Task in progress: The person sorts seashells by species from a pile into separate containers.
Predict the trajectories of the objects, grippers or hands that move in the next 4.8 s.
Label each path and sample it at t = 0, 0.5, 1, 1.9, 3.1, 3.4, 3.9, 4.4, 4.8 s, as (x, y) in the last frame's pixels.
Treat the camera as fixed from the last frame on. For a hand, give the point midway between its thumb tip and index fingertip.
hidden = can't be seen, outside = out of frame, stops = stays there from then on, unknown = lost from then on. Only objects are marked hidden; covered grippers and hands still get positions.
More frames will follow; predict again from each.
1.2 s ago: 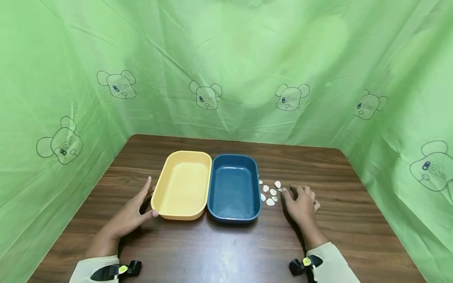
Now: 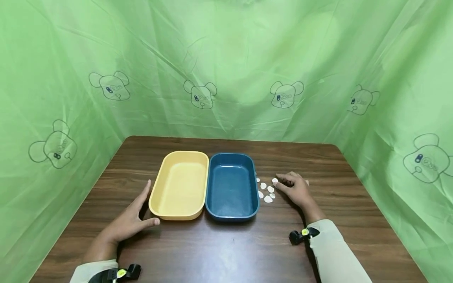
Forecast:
white seashell: (275, 181) (274, 181) (275, 180) (276, 179) (270, 180) (262, 184) (250, 190) (247, 205) (247, 205)
right hand: (275, 180) (276, 180) (275, 182) (276, 181) (268, 183) (260, 186) (248, 193) (247, 194) (250, 191)

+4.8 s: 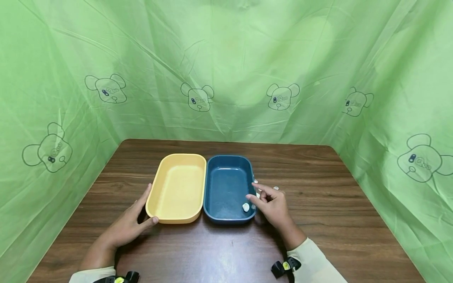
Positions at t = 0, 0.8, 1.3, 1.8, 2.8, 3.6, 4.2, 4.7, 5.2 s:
right hand: (248, 192) (260, 186) (265, 185) (269, 190) (267, 192) (266, 193) (267, 191) (266, 188) (260, 190)

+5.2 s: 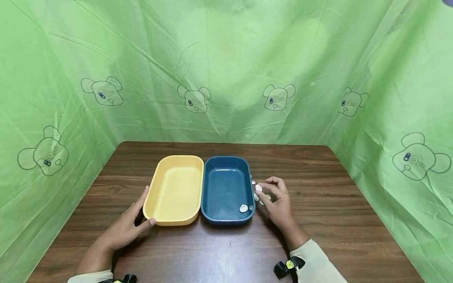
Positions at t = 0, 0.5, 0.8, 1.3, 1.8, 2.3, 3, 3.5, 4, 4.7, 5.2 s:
white seashell: (258, 188) (251, 192) (248, 195) (238, 196) stops
right hand: (257, 190) (249, 195) (247, 197) (248, 197) (250, 196) (257, 193) (265, 197) (262, 200) stops

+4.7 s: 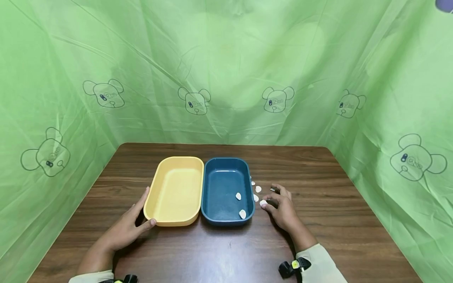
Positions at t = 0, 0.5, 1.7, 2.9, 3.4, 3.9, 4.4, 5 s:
white seashell: (263, 203) (264, 202) (266, 192) (248, 194) (237, 203) stops
right hand: (262, 205) (263, 204) (265, 194) (246, 197) (250, 191) (261, 189) (262, 192) (255, 200)

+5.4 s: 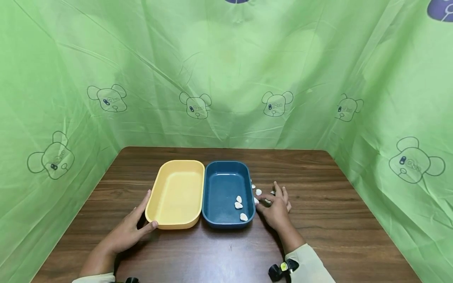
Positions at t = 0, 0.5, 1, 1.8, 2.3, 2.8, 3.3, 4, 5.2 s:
white seashell: (256, 201) (257, 198) (260, 194) (262, 189) (258, 187) (254, 187) (248, 189) (244, 206) (244, 206)
right hand: (256, 204) (257, 202) (261, 197) (264, 193) (260, 190) (254, 188) (246, 192) (253, 189) (261, 191)

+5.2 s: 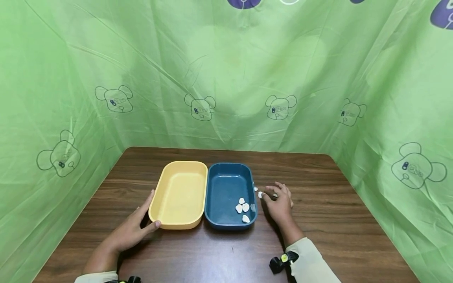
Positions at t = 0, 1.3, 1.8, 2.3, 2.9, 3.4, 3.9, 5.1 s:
white seashell: (260, 194) (261, 193) (262, 193) (263, 191) (266, 188) (263, 186) (251, 192) (247, 213)
right hand: (263, 193) (261, 196) (261, 195) (263, 193) (266, 189) (262, 188) (250, 193) (247, 195)

